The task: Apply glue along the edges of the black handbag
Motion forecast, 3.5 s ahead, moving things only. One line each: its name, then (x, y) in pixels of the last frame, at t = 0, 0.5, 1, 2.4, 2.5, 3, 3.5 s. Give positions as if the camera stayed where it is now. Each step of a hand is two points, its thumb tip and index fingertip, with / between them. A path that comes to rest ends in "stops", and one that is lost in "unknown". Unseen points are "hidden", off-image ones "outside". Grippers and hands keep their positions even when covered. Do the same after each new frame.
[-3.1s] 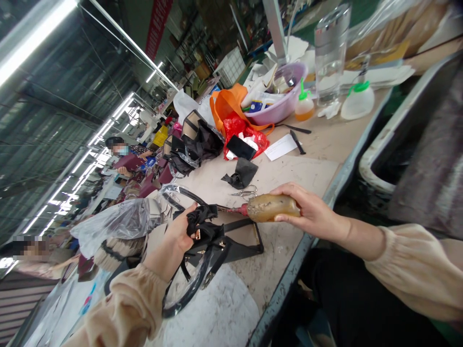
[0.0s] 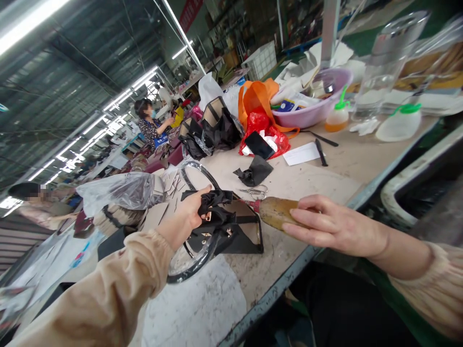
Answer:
right hand: (309, 224)/(285, 230) (306, 233)/(287, 236) (303, 217)/(281, 224) (302, 218)/(283, 216) (304, 220)/(285, 219) (305, 223)/(287, 223) (305, 227)/(287, 226)

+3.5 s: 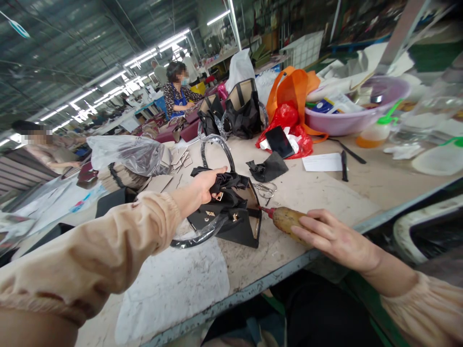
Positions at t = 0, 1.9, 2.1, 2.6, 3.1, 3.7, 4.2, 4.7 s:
right hand: (312, 234)/(293, 229) (302, 225)/(304, 210) (302, 230)/(302, 214) (301, 229)/(302, 212) (301, 235)/(301, 219) (299, 234)/(299, 218) stops

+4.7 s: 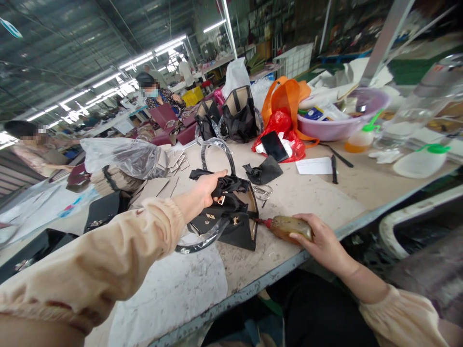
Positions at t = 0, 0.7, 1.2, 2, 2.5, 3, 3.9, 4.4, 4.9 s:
black handbag: (227, 214) (223, 220) (135, 209) (161, 285) (172, 301) (174, 296) (173, 302) (172, 306) (170, 306)
glue bottle with red nozzle: (289, 228) hidden hidden outside outside outside outside outside outside
left hand: (228, 173)/(225, 180) (219, 178)/(217, 189) (161, 237)/(140, 249) outside/(150, 327) outside outside outside outside outside

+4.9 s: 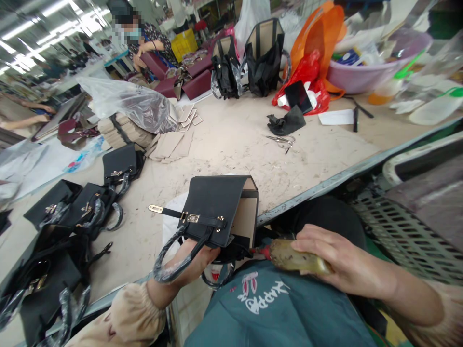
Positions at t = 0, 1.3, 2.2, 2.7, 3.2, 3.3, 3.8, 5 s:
glue bottle with red nozzle: (295, 256) (295, 213) (292, 207) (292, 209) (291, 239) (290, 246) (288, 239) (293, 247)
right hand: (307, 262)/(294, 247) (300, 220)/(301, 205) (295, 212)/(296, 199) (297, 215)/(297, 202) (299, 243)/(294, 227) (299, 250)/(293, 233) (296, 245)/(291, 228) (299, 239)/(296, 232)

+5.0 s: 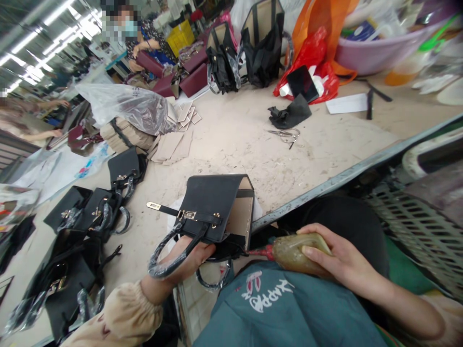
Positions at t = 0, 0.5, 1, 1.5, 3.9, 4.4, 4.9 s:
glue bottle with red nozzle: (298, 254) (299, 253) (298, 251) (295, 253) hidden (309, 160) (311, 161)

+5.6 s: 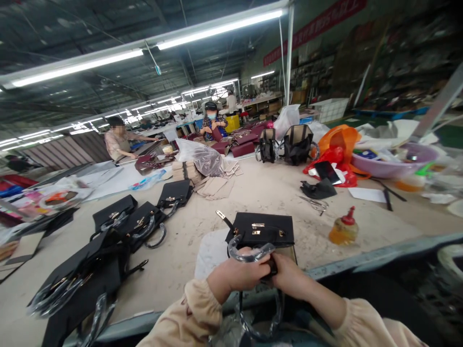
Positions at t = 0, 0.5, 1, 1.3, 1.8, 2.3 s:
black handbag: (262, 241) (262, 240) (268, 247) (269, 243) (272, 244) (273, 242)
left hand: (263, 276)/(262, 274) (271, 278)/(276, 266) (255, 279)/(270, 290) (259, 260)/(281, 281) (271, 266)/(271, 261) (274, 264)/(282, 262)
right hand: (269, 279)/(261, 259) (270, 263)/(265, 260) (264, 260)/(258, 257) (266, 272)/(263, 273) unknown

